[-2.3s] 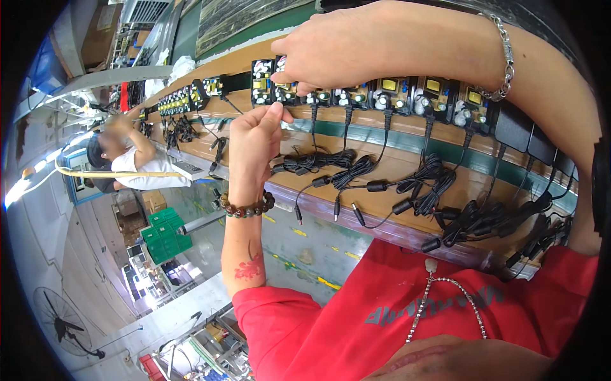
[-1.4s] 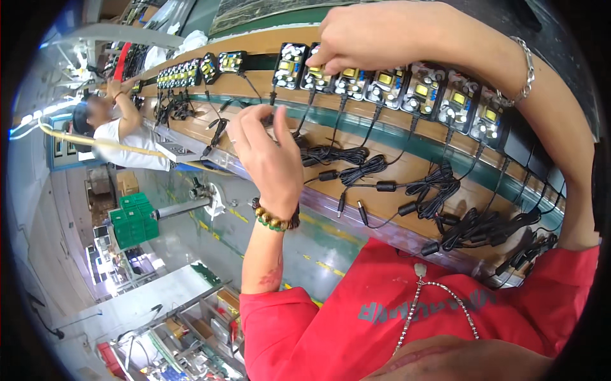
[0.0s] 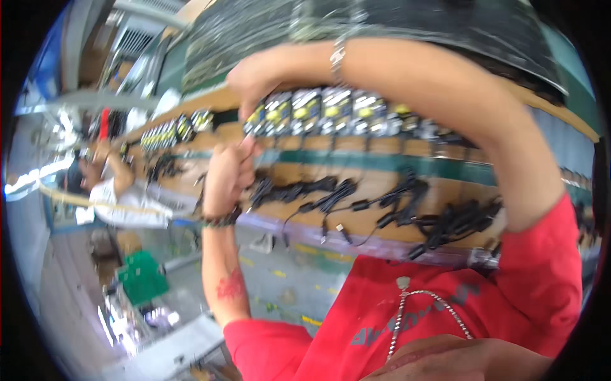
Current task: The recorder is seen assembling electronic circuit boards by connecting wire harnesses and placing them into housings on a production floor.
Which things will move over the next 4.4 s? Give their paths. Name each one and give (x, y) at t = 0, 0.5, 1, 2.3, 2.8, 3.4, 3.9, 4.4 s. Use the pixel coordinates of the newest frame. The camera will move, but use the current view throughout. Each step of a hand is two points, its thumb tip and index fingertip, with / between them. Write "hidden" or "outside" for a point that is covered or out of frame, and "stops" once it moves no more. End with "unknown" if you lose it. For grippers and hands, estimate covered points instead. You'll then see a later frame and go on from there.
open power adapter with cable: (201, 121) (201, 121) (212, 126) (233, 120) stops
black plastic adapter cover: hidden outside outside (423, 125) (430, 121) stops
black plastic adapter cover: hidden hidden hidden hidden hidden outside outside (414, 11)
left hand: (247, 135)/(255, 151) (202, 121)/(200, 141) (214, 148)/(210, 130) (230, 138)/(227, 122) (238, 146)/(218, 130) (238, 165)/(215, 158) (288, 216)/(281, 204) (311, 215)/(312, 207)
right hand: (248, 119)/(253, 94) outside (465, 5)/outside (435, 117)/(450, 99) (439, 126)/(435, 79) outside outside (410, 28)/outside

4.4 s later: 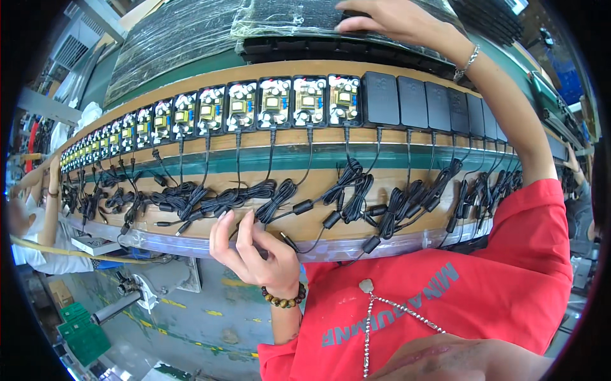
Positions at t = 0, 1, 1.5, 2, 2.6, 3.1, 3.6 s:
black plastic adapter cover: (355, 16) (349, 93) (337, 98) stops
left hand: (247, 225)/(248, 214) (246, 233)/(252, 216) (246, 230)/(254, 215) (248, 229)/(254, 216) (245, 231)/(253, 221) (250, 233)/(256, 221) (266, 222)/(267, 215)
right hand: (348, 32)/(353, 4) (353, 129)/(343, 62) (355, 131)/(351, 77) (361, 128)/(353, 79) (245, 71)/(239, 46) outside outside

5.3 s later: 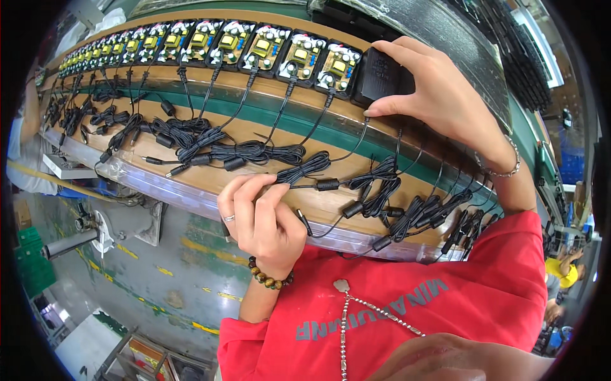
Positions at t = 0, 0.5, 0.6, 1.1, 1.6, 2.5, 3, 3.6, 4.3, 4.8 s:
black plastic adapter cover: hidden hidden hidden outside outside (340, 65) (353, 66) stops
right hand: (375, 106)/(379, 48) (361, 70)/(365, 30) (342, 35)/(342, 3) outside (402, 11)/outside (329, 89)/(354, 55) unknown

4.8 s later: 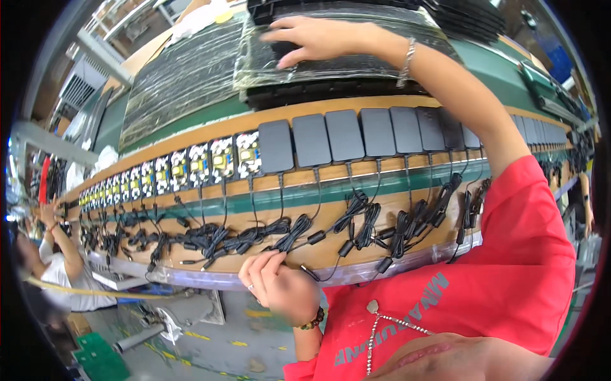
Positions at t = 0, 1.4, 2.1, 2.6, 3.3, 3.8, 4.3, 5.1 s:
black plastic adapter cover: (284, 44) (239, 169) (236, 158) stops
black plastic adapter cover: hidden hidden (264, 16) (266, 14) (312, 30) (209, 154) (216, 160) (225, 147)
right hand: (282, 64)/(270, 40) (268, 168)/(236, 130) outside (278, 13)/(277, 15) (308, 52)/(288, 24) (216, 176)/(222, 134) (223, 180)/(231, 137) unknown

